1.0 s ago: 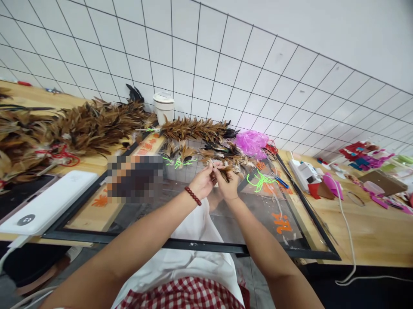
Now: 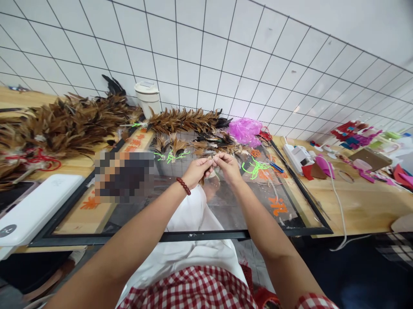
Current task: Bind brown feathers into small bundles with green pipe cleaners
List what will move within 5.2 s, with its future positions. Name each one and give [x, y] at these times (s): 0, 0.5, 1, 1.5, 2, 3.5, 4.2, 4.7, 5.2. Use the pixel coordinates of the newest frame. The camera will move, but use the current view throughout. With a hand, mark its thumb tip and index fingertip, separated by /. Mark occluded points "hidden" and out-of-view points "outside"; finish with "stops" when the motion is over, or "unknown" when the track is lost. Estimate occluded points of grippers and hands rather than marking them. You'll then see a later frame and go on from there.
green pipe cleaner: hidden hidden hidden hidden [260, 155] [266, 152] [233, 157] [219, 166] [218, 164]

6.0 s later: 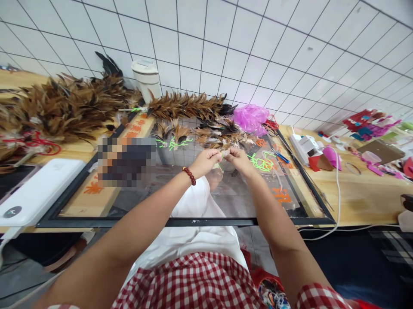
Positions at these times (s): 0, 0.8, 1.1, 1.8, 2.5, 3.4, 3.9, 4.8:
green pipe cleaner: [220, 160] [219, 152] [211, 146] [223, 152] [220, 151] [216, 151] [216, 156] [211, 147]
right hand: [221, 154]/[225, 158] [225, 147]/[223, 149] [216, 154]/[215, 151] [224, 150]/[226, 152] [220, 153]/[221, 154] [216, 157]/[217, 149] [219, 154]/[218, 155] [216, 157]/[217, 157]

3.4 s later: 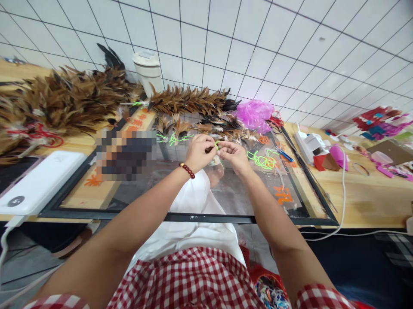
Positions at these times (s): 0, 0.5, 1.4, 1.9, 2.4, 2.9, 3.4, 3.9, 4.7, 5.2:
brown feather bundle: [214, 149] [218, 154] [217, 150] [227, 139] [167, 117] [168, 127] stops
green pipe cleaner: [217, 147] [217, 153] [211, 143] [215, 149] [172, 134] [168, 140] stops
brown feather bundle: hidden hidden hidden hidden [216, 149] [223, 150] [217, 144] [218, 147] [221, 141] [220, 144]
left hand: [216, 148]/[216, 152] [214, 148]/[221, 150] [211, 138]/[210, 140] [220, 148]/[217, 149] [170, 127]/[166, 126] [219, 154]/[222, 155] [210, 145]/[212, 142] [216, 149]/[217, 149] [212, 140]/[211, 142] [218, 145]/[216, 146]
right hand: [217, 153]/[218, 145] [219, 150]/[219, 151] [217, 153]/[217, 154] [224, 144]/[228, 150] [218, 148]/[218, 149] [222, 150]/[221, 149] [225, 146]/[225, 147] [222, 150]/[220, 149] [225, 144]/[229, 147] [219, 147]/[223, 151]

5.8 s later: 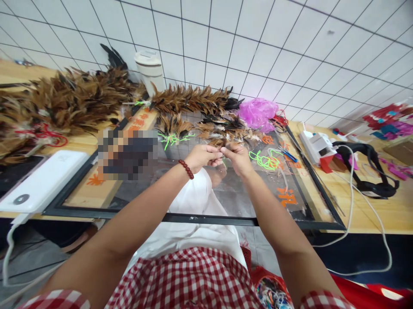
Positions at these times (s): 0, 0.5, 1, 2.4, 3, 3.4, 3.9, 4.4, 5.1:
brown feather bundle: [220, 148] [218, 143] [208, 136] [211, 145] [208, 136] [210, 135] [218, 142] [206, 131] [218, 142]
left hand: [224, 154]/[222, 155] [215, 142]/[212, 143] [211, 142]/[210, 140] [218, 154]/[217, 155] [212, 141]/[211, 145] [213, 143]/[212, 145] [220, 152]/[218, 154] [212, 141]/[210, 145] [218, 154]/[218, 157]
right hand: [221, 148]/[228, 156] [228, 148]/[229, 149] [231, 151]/[228, 149] [224, 148]/[223, 148] [220, 155]/[214, 151] [224, 145]/[226, 147] [221, 145]/[225, 147] [219, 162]/[217, 163] [222, 152]/[218, 150]

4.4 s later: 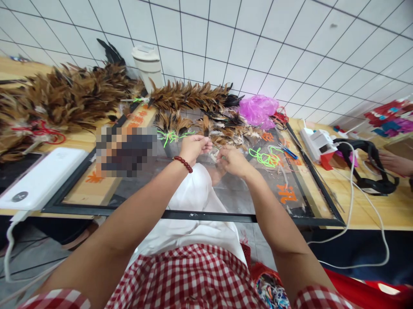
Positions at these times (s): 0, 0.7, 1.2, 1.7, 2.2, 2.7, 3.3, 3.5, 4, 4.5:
brown feather bundle: [206, 128] [218, 139] [217, 139] [191, 125] [201, 124] [199, 126] [210, 131] [212, 132] [216, 132] [210, 130]
left hand: [212, 138]/[210, 142] [218, 151]/[218, 154] [221, 146]/[220, 149] [204, 131]/[204, 135] [207, 136]/[208, 139] [204, 132]/[204, 135] [216, 142]/[215, 145] [216, 143]/[215, 147] [222, 145]/[220, 150] [215, 140]/[215, 142]
right hand: [219, 160]/[217, 161] [222, 150]/[218, 148] [216, 153]/[220, 134] [226, 143]/[221, 136] [227, 134]/[228, 138] [227, 133]/[227, 135] [220, 137]/[221, 136] [219, 136]/[221, 135] [215, 139]/[221, 146] [209, 148]/[215, 132]

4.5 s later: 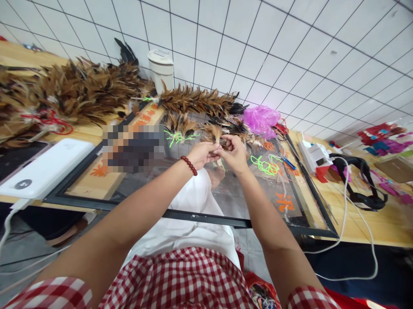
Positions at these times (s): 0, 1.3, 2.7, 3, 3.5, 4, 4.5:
brown feather bundle: [216, 135] [210, 125] [213, 134] [212, 129] [215, 134] [214, 137] [209, 125]
left hand: [220, 145]/[220, 147] [216, 137]/[215, 139] [213, 145]/[214, 148] [210, 139]/[211, 143] [214, 145]/[215, 148] [215, 151]/[215, 155] [211, 138]/[211, 142]
right hand: [214, 152]/[221, 137] [221, 149]/[218, 143] [220, 156]/[218, 143] [216, 160]/[214, 158] [221, 150]/[219, 151] [221, 147]/[218, 146] [215, 158]/[213, 159]

